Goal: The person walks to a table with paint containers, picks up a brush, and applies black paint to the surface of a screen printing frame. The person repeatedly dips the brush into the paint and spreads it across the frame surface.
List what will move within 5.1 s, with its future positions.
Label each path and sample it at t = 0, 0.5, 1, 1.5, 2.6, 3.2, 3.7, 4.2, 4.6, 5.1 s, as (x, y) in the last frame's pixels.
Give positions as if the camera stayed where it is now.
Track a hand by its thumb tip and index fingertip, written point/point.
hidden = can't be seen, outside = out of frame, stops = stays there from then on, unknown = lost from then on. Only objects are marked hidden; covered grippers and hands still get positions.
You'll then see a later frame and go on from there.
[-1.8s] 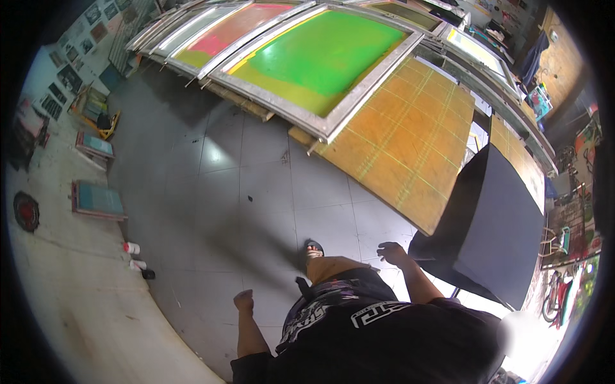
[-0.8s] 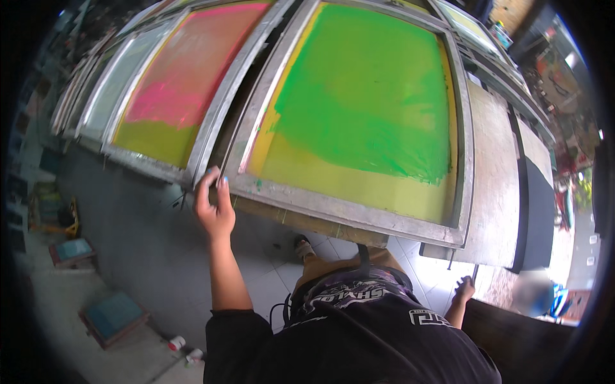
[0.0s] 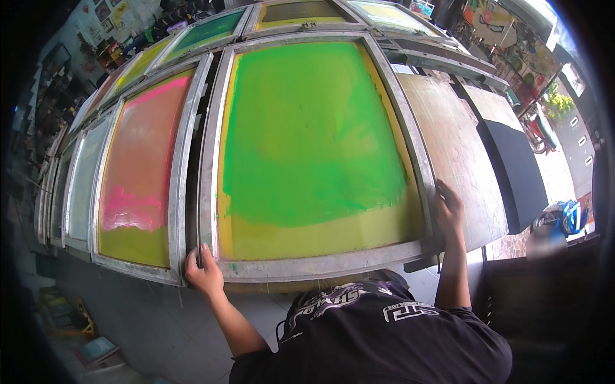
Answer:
metal screen printing frame with green ink: (309, 144) (306, 152) (320, 150) (333, 137) (164, 211) (164, 211) hidden hidden hidden hidden
left hand: (203, 246)/(199, 248) (210, 255)/(201, 256) (193, 261)/(168, 266) (206, 259)/(173, 268) (145, 361)/(149, 358) (174, 372)/(183, 373) (111, 344)/(116, 347) (107, 339)/(108, 339) (89, 326)/(91, 328) (65, 298)/(66, 299)
right hand: (438, 196)/(439, 182) (442, 199)/(440, 189) (451, 193)/(449, 183) (466, 185)/(464, 173) (127, 306)/(120, 299) (91, 300)/(90, 297) (138, 270)/(141, 272) (95, 259)/(97, 258) (74, 268)/(76, 266) (74, 263)/(76, 263)

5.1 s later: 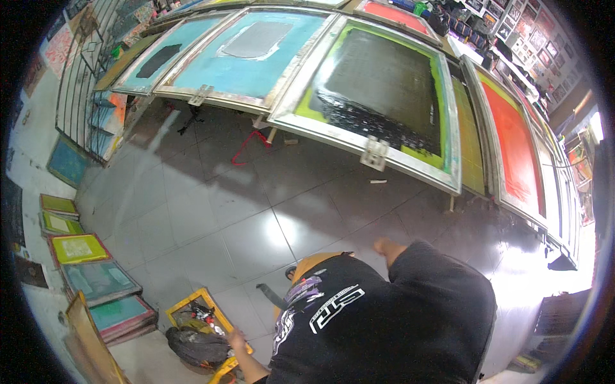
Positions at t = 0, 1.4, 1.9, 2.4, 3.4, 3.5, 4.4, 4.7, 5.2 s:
left hand: (235, 325)/(238, 330) (120, 231)/(123, 235) (102, 134)/(103, 138) (101, 147)/(99, 150) (124, 100)/(123, 103) (129, 89)/(128, 93) (175, 42)/(174, 46) (179, 41)/(176, 45) (197, 27)/(195, 31)
right hand: (371, 251)/(377, 250) (185, 141)/(188, 145) (163, 133)/(165, 137) (145, 134)/(148, 136) (153, 79)/(158, 81) (154, 67)/(159, 68) (198, 31)/(201, 33) (210, 17)/(213, 19) outside

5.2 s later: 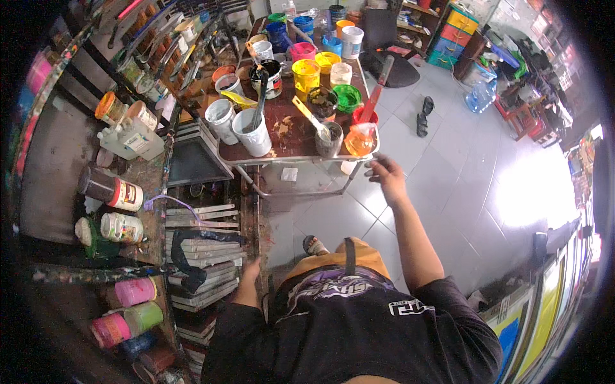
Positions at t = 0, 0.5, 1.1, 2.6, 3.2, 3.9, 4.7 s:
orange-handled ink spatula with black-coated blade: (256, 60) (256, 60) (258, 66) (274, 61) (272, 55) (270, 57) (284, 80)
left hand: (258, 258)/(255, 263) (240, 258)/(241, 261) (269, 304)/(272, 311) (252, 286)/(254, 292) (255, 288)/(259, 296) (256, 287)/(257, 295) (251, 277)/(252, 285)
right hand: (371, 162)/(370, 155) (283, 54)/(281, 53) (253, 59)/(255, 56) (279, 46)/(281, 50) (271, 46)/(273, 46) (278, 52)/(280, 49) (294, 79)/(303, 77)

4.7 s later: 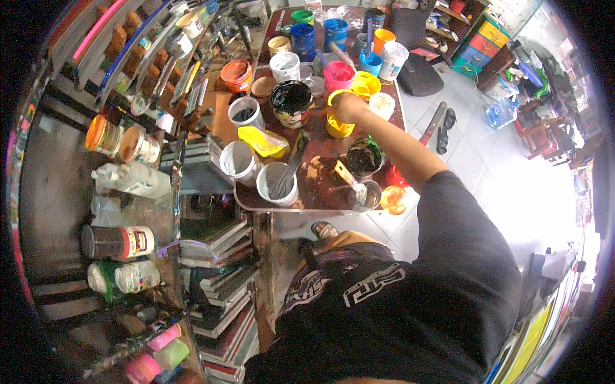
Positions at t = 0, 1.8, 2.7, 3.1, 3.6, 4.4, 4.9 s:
orange-handled ink spatula with black-coated blade: (313, 108) (476, 229) outside outside outside hidden hidden
left hand: (266, 299)/(266, 304) (247, 255)/(240, 258) (379, 344)/(381, 338) outside outside unknown
right hand: (328, 111)/(337, 107) (465, 272)/(460, 262) outside outside outside unknown

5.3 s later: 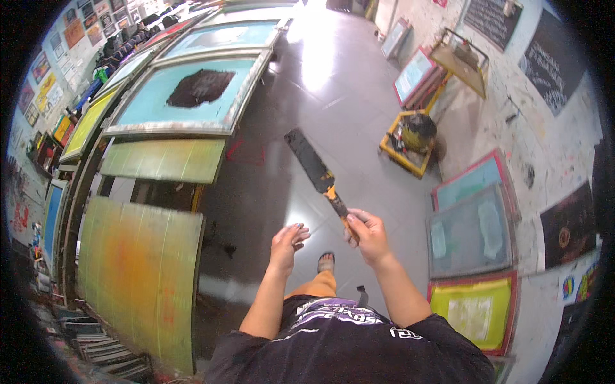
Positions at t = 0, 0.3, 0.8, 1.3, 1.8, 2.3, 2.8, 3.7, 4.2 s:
orange-handled ink spatula with black-coated blade: (324, 182) (335, 129) (359, 53) (326, 26) (325, 9) (285, 4) (286, 9) stops
metal screen printing frame with black ink: (255, 12) (255, 12) (255, 12) (255, 12) (255, 12) (255, 12) (271, 18) stops
left hand: (298, 225)/(303, 224) (323, 160)/(326, 162) (338, 79)/(338, 84) (306, 40)/(306, 42) (283, 20)/(278, 21) (278, 25)/(271, 24) stops
right hand: (349, 217)/(342, 214) (360, 148)/(355, 147) (373, 65)/(369, 66) (337, 31)/(335, 34) (331, 14)/(329, 15) (296, 5)/(294, 6) (293, 3)/(290, 3) stops

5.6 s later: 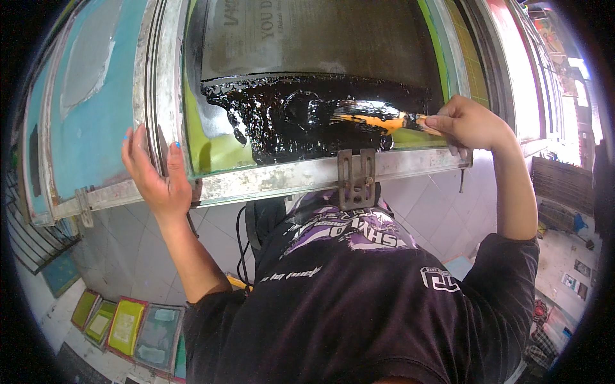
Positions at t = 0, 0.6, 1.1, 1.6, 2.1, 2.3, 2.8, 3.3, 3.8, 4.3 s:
orange-handled ink spatula with black-coated blade: (389, 119) (378, 105) (381, 110) (397, 116) (390, 109) (387, 107) (400, 99) (422, 96) (406, 115) hidden
metal screen printing frame with black ink: (312, 62) (313, 64) (315, 66) (320, 55) (324, 37) (327, 32) (327, 31) (321, 38) (328, 55) (332, 36)
left hand: (169, 144)/(143, 125) (173, 145)/(145, 124) (175, 146)/(144, 124) (253, 194)/(229, 170) (238, 177)/(225, 156) (235, 176)/(223, 154) (237, 175)/(225, 153) (241, 174)/(226, 157) (244, 175)/(222, 156) (218, 156)/(186, 132)
right hand: (427, 120)/(451, 143) (431, 120)/(424, 100) (436, 127)/(430, 106) (429, 161)/(444, 116) (442, 125)/(441, 106) (437, 127)/(437, 115) (461, 115)/(457, 100) (491, 102)/(483, 97) (511, 127)/(503, 122) (533, 106)/(525, 102)

